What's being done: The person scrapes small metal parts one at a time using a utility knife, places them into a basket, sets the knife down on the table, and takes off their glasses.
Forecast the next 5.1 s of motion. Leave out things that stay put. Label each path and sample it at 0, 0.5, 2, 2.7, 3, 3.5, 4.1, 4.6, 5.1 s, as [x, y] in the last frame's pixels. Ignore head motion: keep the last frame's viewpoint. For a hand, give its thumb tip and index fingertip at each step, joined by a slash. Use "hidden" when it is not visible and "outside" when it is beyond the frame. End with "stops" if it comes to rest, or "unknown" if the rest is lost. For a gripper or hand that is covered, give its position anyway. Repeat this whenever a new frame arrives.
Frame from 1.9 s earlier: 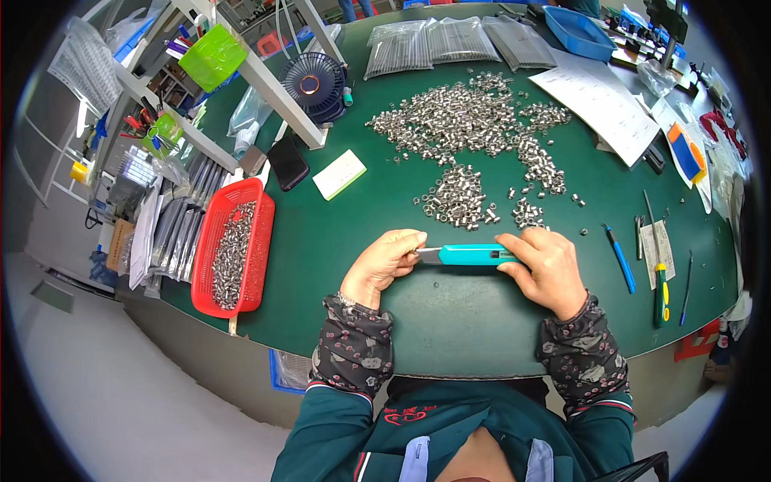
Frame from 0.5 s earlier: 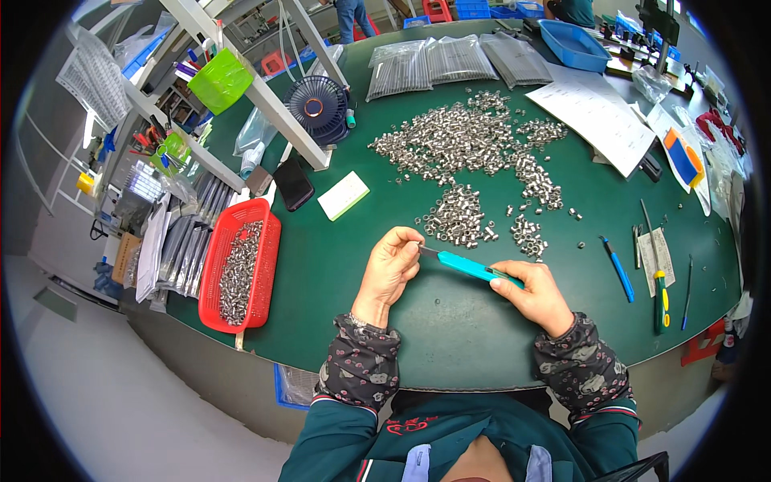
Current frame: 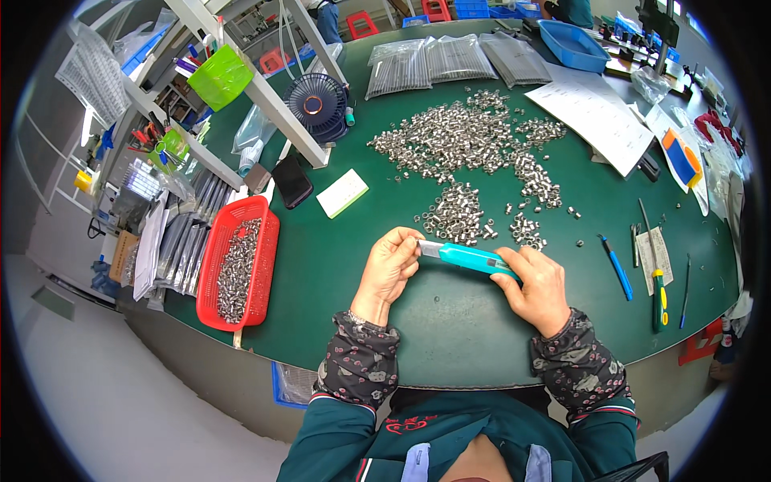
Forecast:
small metal sleeve: [418, 242] [401, 232] [417, 241] stops
left hand: [411, 238]/[418, 239] [392, 227]/[404, 231] [409, 235]/[418, 241] [414, 235]/[420, 239] [406, 230]/[415, 234] [407, 232]/[414, 232] [403, 232]/[411, 231] [404, 232]/[413, 232] [408, 234]/[418, 231]
right hand: [497, 278]/[503, 257] [499, 289]/[499, 269] [500, 275]/[506, 254] [493, 284]/[495, 268] [500, 274]/[507, 256] [490, 283]/[493, 270] [493, 280]/[500, 261] [492, 280]/[498, 263] [491, 282]/[496, 267]

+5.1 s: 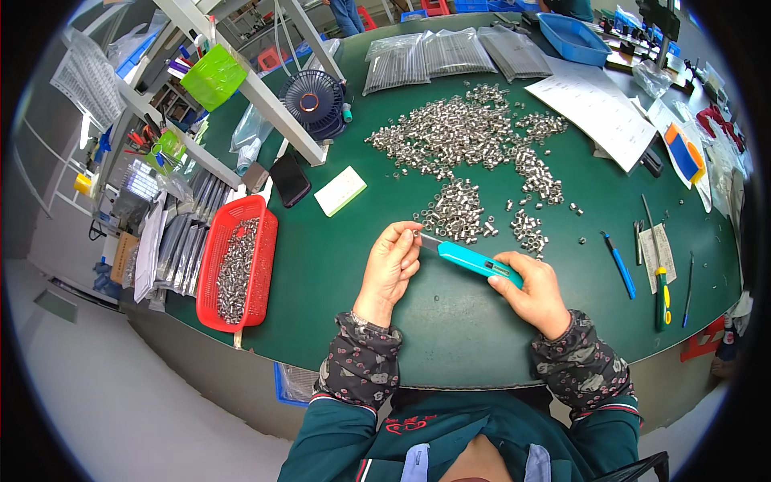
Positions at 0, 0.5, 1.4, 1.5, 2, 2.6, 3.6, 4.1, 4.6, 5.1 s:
teal utility knife: [471, 260] [493, 238] [489, 240] [485, 247] [476, 258] [484, 242] [475, 259] [484, 247] [471, 261] [483, 247]
left hand: [408, 231]/[417, 228] [407, 229]/[415, 235] [424, 228]/[418, 228] [414, 225]/[412, 223] stops
right hand: [492, 280]/[497, 264] [510, 265]/[518, 243] [506, 265]/[515, 244] [504, 270]/[511, 248] [495, 280]/[498, 262] [502, 273]/[512, 250] [494, 280]/[498, 263] [501, 269]/[507, 251] [491, 282]/[494, 265] [503, 270]/[508, 250]

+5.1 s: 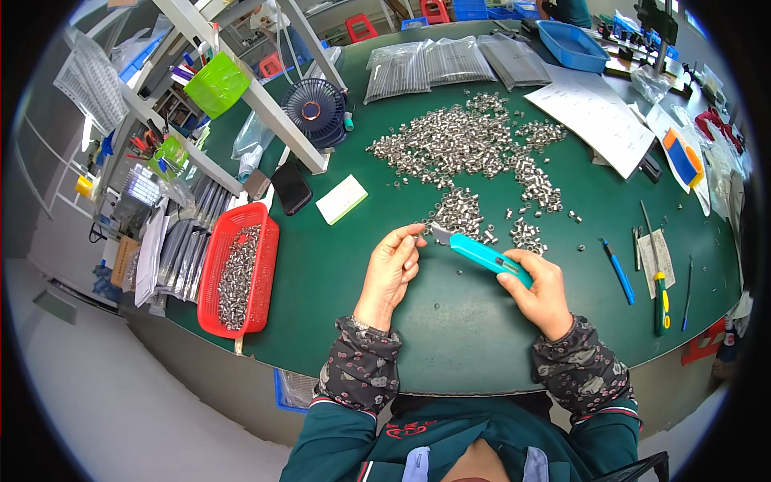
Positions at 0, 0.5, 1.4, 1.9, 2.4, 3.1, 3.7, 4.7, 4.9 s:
teal utility knife: [483, 254] [474, 265] [472, 267] [472, 267] [480, 273] [479, 261] [469, 274] stops
small metal sleeve: [416, 237] [419, 240] [420, 249] [420, 246] [395, 235] hidden hidden hidden hidden
small metal sleeve: hidden hidden hidden hidden hidden [409, 228] [417, 250] [415, 259] [414, 261]
left hand: [411, 237]/[418, 229] [413, 240]/[418, 236] [410, 237]/[421, 245] [409, 234]/[421, 249] [388, 225]/[397, 234] [402, 228]/[408, 223] [410, 246]/[415, 242] [407, 243]/[415, 258] [406, 243]/[415, 261]
right hand: [502, 277]/[508, 258] [494, 285]/[497, 269] [496, 285]/[501, 267] [497, 285]/[502, 266] [500, 287]/[505, 268] [499, 281]/[505, 262] [489, 293]/[491, 281] [493, 292]/[498, 272] [492, 293]/[497, 273]

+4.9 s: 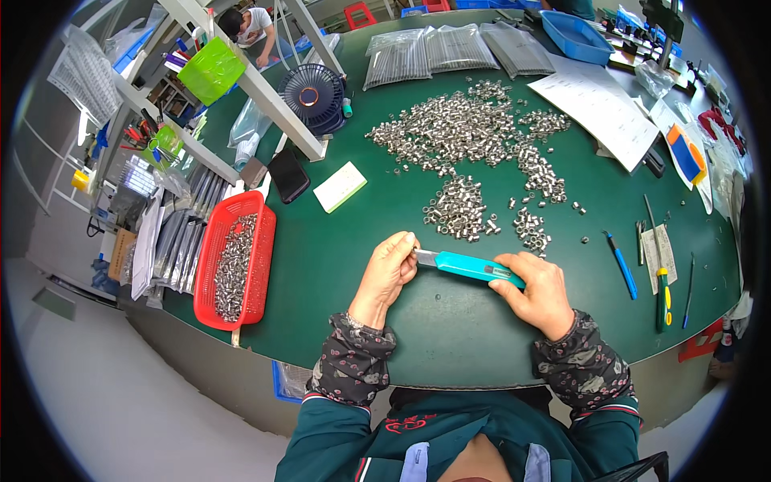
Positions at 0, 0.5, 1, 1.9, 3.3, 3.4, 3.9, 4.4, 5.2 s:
teal utility knife: [470, 268] [468, 272] [472, 269] [471, 267] [472, 265] [485, 246] [474, 260] [476, 257] [482, 249]
small metal sleeve: [414, 251] [413, 263] [418, 272] [415, 246] [415, 245] [410, 240] [413, 238] [416, 241] hidden
left hand: [406, 232]/[415, 251] [412, 242]/[408, 265] [423, 255]/[411, 274] [409, 243]/[411, 237] [408, 238]/[419, 238] [403, 236]/[417, 237] [406, 236]/[412, 229] [410, 239]/[416, 235] [416, 225]/[415, 222]

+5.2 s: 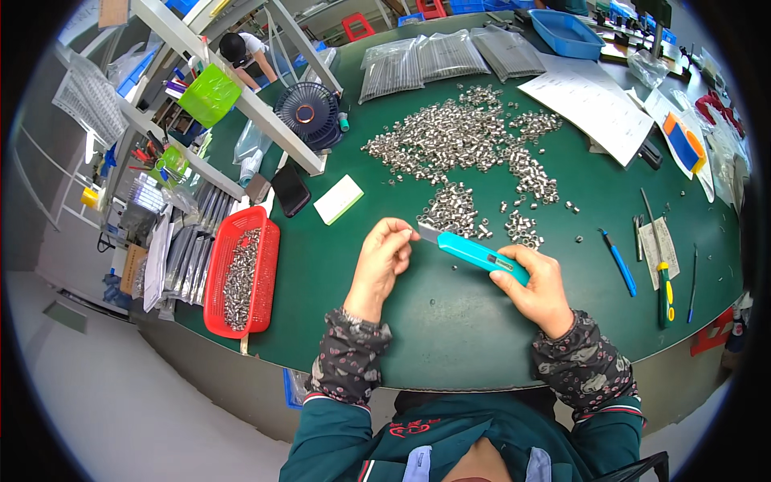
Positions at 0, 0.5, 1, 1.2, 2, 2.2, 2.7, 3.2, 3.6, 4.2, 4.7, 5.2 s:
teal utility knife: [472, 253] [463, 268] [463, 270] [463, 271] [462, 271] [462, 272] [459, 276] [460, 278] [462, 274] stops
small metal sleeve: [411, 235] [405, 245] [408, 252] [408, 253] [409, 255] [409, 256] [407, 264] [410, 277] [414, 279] [406, 252] [408, 256] [397, 242]
left hand: [408, 233]/[408, 231] [400, 247]/[404, 240] [402, 249]/[409, 244] [401, 247]/[409, 245] [399, 247]/[410, 252] [399, 246]/[410, 255] [398, 247]/[405, 265] [409, 261]/[407, 280] [415, 267]/[407, 282] [401, 252]/[402, 245] [401, 256]/[405, 251] [389, 246]/[397, 242]
right hand: [492, 276]/[499, 258] [483, 289]/[488, 272] [483, 290]/[487, 276] [484, 289]/[488, 274] [486, 288]/[492, 269] [486, 289]/[491, 270] [485, 292]/[490, 273] [494, 289]/[497, 267] [502, 280]/[500, 260] [487, 289]/[493, 273] [486, 288]/[493, 271] [492, 283]/[498, 262]

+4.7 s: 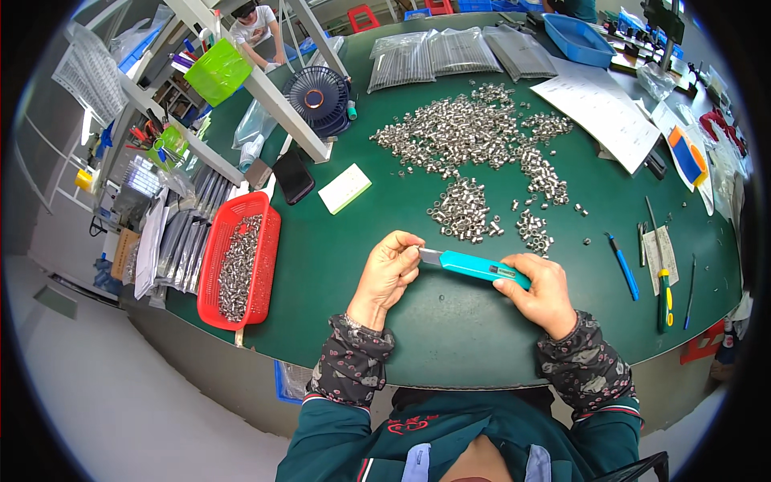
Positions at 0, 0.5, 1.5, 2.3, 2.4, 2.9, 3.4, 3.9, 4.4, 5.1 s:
teal utility knife: [475, 266] [478, 267] [474, 268] [484, 249] [485, 252] [476, 263] [501, 234] [495, 237] [478, 262] [476, 264]
small metal sleeve: [419, 249] [408, 235] [420, 246] [413, 239] [412, 237] [417, 237] [403, 242] hidden hidden hidden
small metal sleeve: hidden hidden hidden hidden hidden hidden hidden [436, 227] [413, 239] [415, 238]
left hand: [413, 249]/[417, 244] [400, 238]/[408, 235] [414, 243]/[424, 239] [407, 239]/[418, 235] [404, 236]/[416, 231] [409, 239]/[414, 231] [401, 232]/[407, 233] [435, 233]/[430, 226] [407, 239]/[411, 234] [411, 242]/[415, 231]
right hand: [497, 285]/[504, 269] [503, 281]/[511, 260] [494, 288]/[500, 274] [501, 278]/[510, 261] [502, 277]/[512, 259] [495, 284]/[500, 272] [515, 264]/[523, 250] [512, 263]/[520, 250] [496, 284]/[503, 270] [495, 286]/[502, 272]

